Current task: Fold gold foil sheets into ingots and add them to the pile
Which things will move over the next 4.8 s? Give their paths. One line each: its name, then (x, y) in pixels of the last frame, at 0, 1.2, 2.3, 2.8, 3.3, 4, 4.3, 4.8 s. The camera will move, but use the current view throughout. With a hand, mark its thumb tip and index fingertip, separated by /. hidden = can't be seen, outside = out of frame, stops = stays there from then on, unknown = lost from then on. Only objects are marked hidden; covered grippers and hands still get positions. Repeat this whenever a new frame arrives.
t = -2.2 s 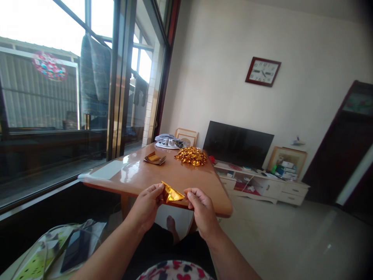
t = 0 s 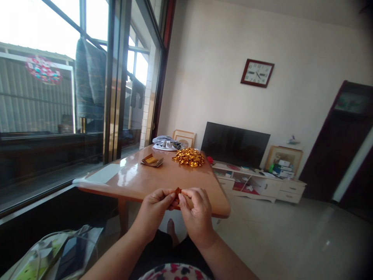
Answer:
gold foil sheet: (177, 197) (177, 198) (179, 203) (176, 199) (176, 202) (176, 203) stops
left hand: (178, 195)/(179, 195) (179, 196)/(179, 196) (181, 200)/(181, 203) (173, 197)/(176, 196) (173, 199)/(176, 200) (173, 203)/(175, 205) (174, 204)/(176, 207) (175, 205)/(178, 205)
right hand: (184, 196)/(182, 193) (184, 196)/(181, 194) (183, 197)/(182, 201) (182, 199)/(181, 203) (178, 200)/(177, 205) (178, 201)/(177, 203) (178, 201)/(178, 202) (181, 204)/(179, 204)

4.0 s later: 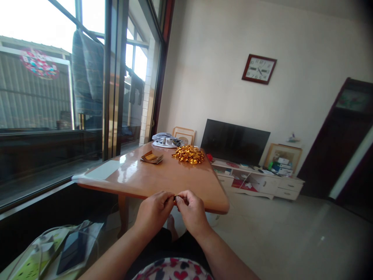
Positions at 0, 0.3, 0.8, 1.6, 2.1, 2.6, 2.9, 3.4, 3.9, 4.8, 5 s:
gold foil sheet: (175, 199) (176, 201) (177, 202) (178, 190) (177, 189) (175, 190) (175, 192) (175, 193) stops
left hand: (172, 199)/(174, 202) (173, 200)/(176, 203) (175, 201)/(177, 201) (170, 196)/(167, 191) (171, 193)/(169, 191) (170, 190)/(167, 187) (170, 194)/(169, 188) (170, 195)/(170, 189) (169, 195)/(171, 189) stops
right hand: (178, 198)/(176, 199) (178, 197)/(177, 199) (180, 200)/(179, 200) (191, 189)/(189, 189) (187, 191)/(185, 190) (183, 193)/(182, 189) (183, 195)/(181, 190) (184, 196)/(180, 190) (183, 197)/(179, 191) stops

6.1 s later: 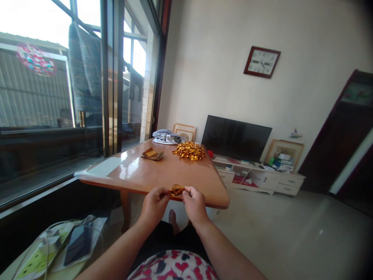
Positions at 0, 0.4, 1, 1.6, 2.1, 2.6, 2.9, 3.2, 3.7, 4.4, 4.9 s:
gold foil sheet: (177, 191) (174, 193) (172, 192) (173, 192) (173, 192) (176, 192) (176, 191) (176, 191) (175, 193) (169, 195) (168, 197)
left hand: (170, 195)/(171, 195) (168, 192)/(167, 193) (164, 193)/(166, 192) (165, 191)/(165, 189) (166, 190)/(167, 189) (168, 191)/(171, 191) (169, 191)/(169, 187) (170, 193)/(172, 188) (170, 194)/(173, 191) (163, 183)/(169, 189) (163, 181)/(167, 191)
right hand: (184, 191)/(180, 190) (183, 190)/(178, 192) (184, 190)/(181, 190) (182, 192)/(181, 198) (181, 194)/(178, 197) (184, 193)/(181, 192) (184, 193)/(182, 191) (185, 192)/(181, 190) (183, 194)/(180, 194) (181, 190)/(179, 202) (175, 202)/(172, 200)

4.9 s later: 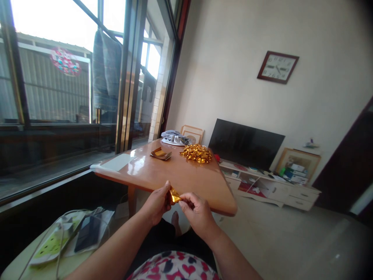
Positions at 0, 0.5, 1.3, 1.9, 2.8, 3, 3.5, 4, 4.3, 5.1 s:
gold foil sheet: (175, 197) (175, 193) (175, 192) (173, 194) (183, 202) (183, 202) (184, 202) (186, 199) (189, 200) (186, 203)
left hand: (171, 181)/(174, 191) (171, 180)/(179, 188) (170, 179)/(178, 184) (168, 183)/(175, 188) (181, 192)/(182, 191) (184, 195)/(183, 196) (185, 196)/(185, 199) (185, 197)/(184, 198) (186, 201)/(191, 195) (181, 195)/(187, 194)
right hand: (182, 203)/(179, 200) (181, 203)/(178, 204) (183, 202)/(180, 199) (184, 200)/(183, 196) (189, 198)/(190, 203) (189, 198)/(190, 203) (189, 198)/(189, 203) (188, 198)/(189, 203) (191, 195)/(191, 200) (193, 196)/(194, 204)

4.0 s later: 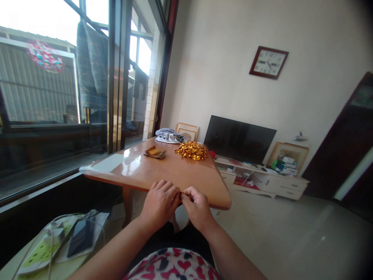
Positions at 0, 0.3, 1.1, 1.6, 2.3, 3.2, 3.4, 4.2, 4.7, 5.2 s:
gold foil sheet: (181, 197) (184, 197) (181, 201) (177, 208) (179, 206) (180, 198) (176, 190) (173, 190) (174, 178) (176, 167)
left hand: (180, 194)/(179, 196) (181, 199)/(185, 193) (175, 193)/(181, 192) (177, 200)/(178, 205) (182, 202)/(180, 204) (178, 191)/(178, 187) (171, 184)/(176, 188) (173, 188)/(174, 185) (172, 180)/(172, 174) (171, 169)/(173, 163)
right hand: (182, 195)/(183, 201) (185, 192)/(186, 197) (188, 193)/(189, 201) (184, 198)/(186, 205) (185, 197)/(187, 203) (187, 192)/(187, 197) (184, 196)/(182, 199) (183, 202)/(178, 201) (182, 190)/(182, 183) (181, 175)/(179, 164)

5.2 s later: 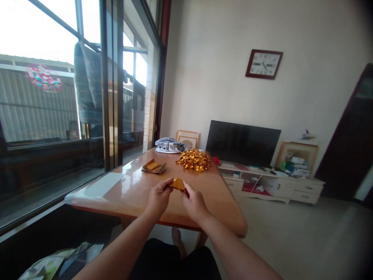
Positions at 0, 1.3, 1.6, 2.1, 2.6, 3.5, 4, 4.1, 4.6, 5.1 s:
gold foil sheet: (178, 185) (183, 166) (184, 169) (184, 171) (184, 172) (183, 177) stops
left hand: (172, 188)/(173, 180) (178, 169)/(180, 166) (179, 171)/(182, 165) (177, 174)/(182, 168) (178, 176)/(182, 170) (178, 179)/(181, 177) (178, 179)/(180, 177) (179, 179)/(180, 178) (179, 179)/(180, 178) (178, 180)/(180, 172)
right hand: (183, 194)/(181, 180) (190, 171)/(186, 161) (190, 174)/(187, 163) (190, 177)/(186, 167) (190, 177)/(186, 168) (188, 177)/(184, 176) stops

